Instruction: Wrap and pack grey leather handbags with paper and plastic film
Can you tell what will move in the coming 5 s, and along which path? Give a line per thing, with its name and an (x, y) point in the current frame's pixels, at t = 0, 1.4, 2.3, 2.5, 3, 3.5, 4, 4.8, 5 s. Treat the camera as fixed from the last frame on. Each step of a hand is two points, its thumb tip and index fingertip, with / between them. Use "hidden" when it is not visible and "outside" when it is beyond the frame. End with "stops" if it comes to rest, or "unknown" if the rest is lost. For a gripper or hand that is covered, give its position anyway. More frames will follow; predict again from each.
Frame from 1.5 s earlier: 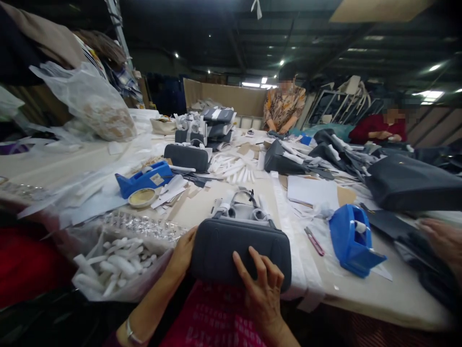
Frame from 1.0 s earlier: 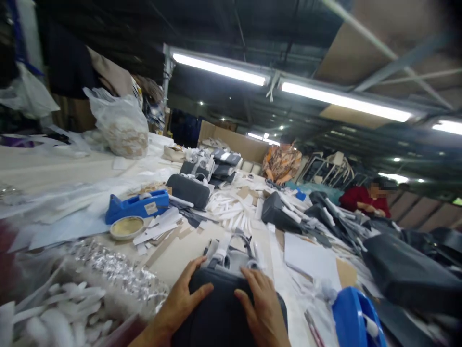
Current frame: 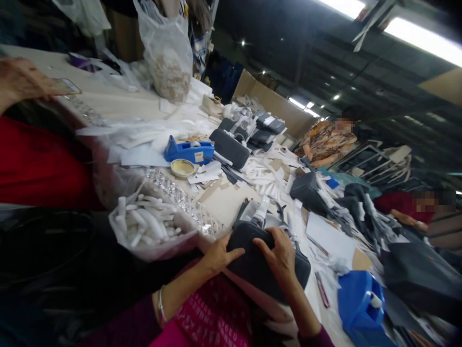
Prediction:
grey leather handbag with wrapped handles: (266, 256) (290, 250) (288, 247) (286, 246) (286, 249) (275, 243) (264, 241) (262, 253) (263, 254)
right hand: (255, 237)/(264, 233) (311, 304)/(307, 284) (285, 275)/(279, 267) (280, 268)/(278, 259) (291, 275)/(288, 267) (293, 259)/(294, 244) (294, 253)/(290, 244) (293, 258)/(290, 251) (293, 257)/(291, 249)

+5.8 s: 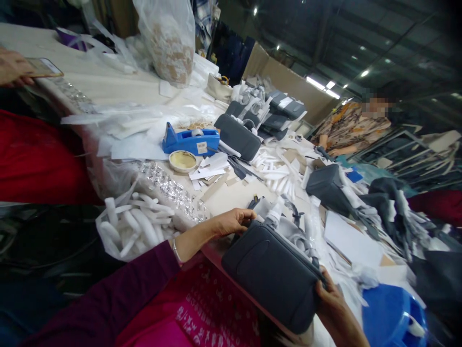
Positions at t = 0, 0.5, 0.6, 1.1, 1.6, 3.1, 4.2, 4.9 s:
left hand: (259, 239)/(261, 228) (258, 239)/(247, 231) (255, 237)/(248, 231) (261, 233)/(257, 229) (259, 229)/(253, 226) (288, 261)/(300, 258) (285, 259)/(294, 255) (285, 258)/(290, 251)
right hand: (315, 279)/(311, 269) (316, 280)/(312, 268) (316, 280)/(312, 268) (323, 278)/(316, 267) (310, 265)/(308, 267) (302, 237)/(290, 233) (301, 251)/(292, 245) (295, 258)/(287, 252)

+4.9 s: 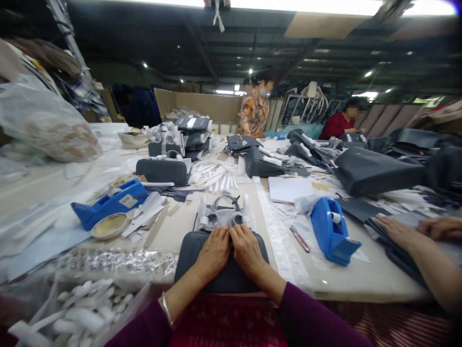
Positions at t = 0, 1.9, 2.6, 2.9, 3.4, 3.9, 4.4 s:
grey leather handbag with wrapped handles: (222, 256) hidden (224, 245) (224, 245) (224, 248) (219, 232) (223, 248)
white foam tube: (159, 184) (171, 179) (240, 210) (275, 225) (284, 255) hidden hidden
right hand: (235, 238)/(228, 238) (196, 178)/(193, 176) unknown

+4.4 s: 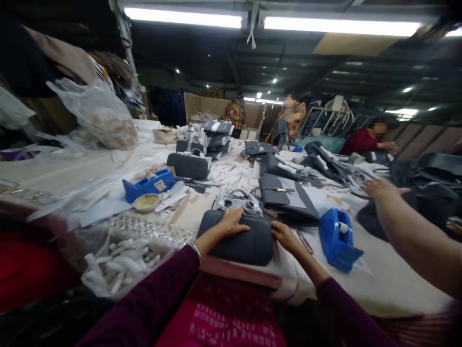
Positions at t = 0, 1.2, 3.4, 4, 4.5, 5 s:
grey leather handbag with wrapped handles: (235, 234) (234, 234) (226, 227) (228, 231) (230, 232) (229, 224)
right hand: (271, 233)/(268, 233) (264, 220)/(261, 223) (228, 231)/(229, 214) stops

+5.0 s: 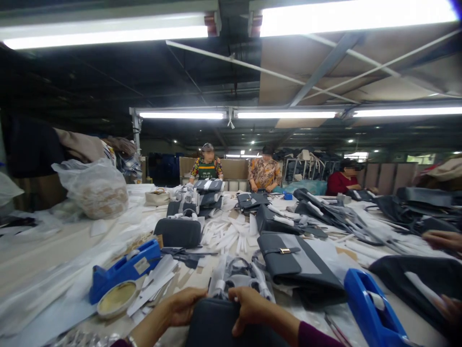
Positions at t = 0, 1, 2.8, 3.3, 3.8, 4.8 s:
grey leather handbag with wrapped handles: (235, 323) (244, 346) (235, 342) outside (238, 341) (231, 335)
right hand: (239, 343)/(230, 308) (237, 331)/(230, 307) (240, 271)/(236, 269) (228, 264)/(220, 262) (210, 259)/(213, 259) (204, 247)/(210, 248)

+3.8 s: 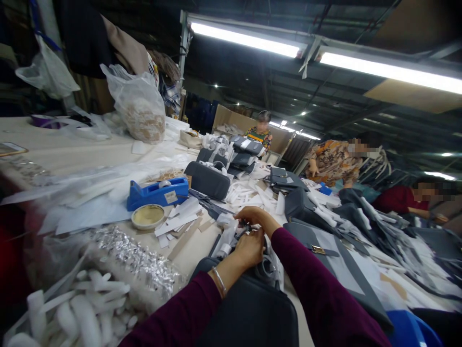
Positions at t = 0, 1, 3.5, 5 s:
grey leather handbag with wrapped handles: (247, 304) (241, 295) (234, 262) (255, 309)
thin white tie string: hidden hidden (204, 165) (265, 216)
left hand: (263, 249)/(263, 234) (243, 231)/(247, 219) (259, 230)/(261, 228) (264, 212)/(263, 212)
right hand: (234, 218)/(237, 220) (233, 206)/(237, 209) (222, 157)/(222, 160) (263, 229)/(254, 221)

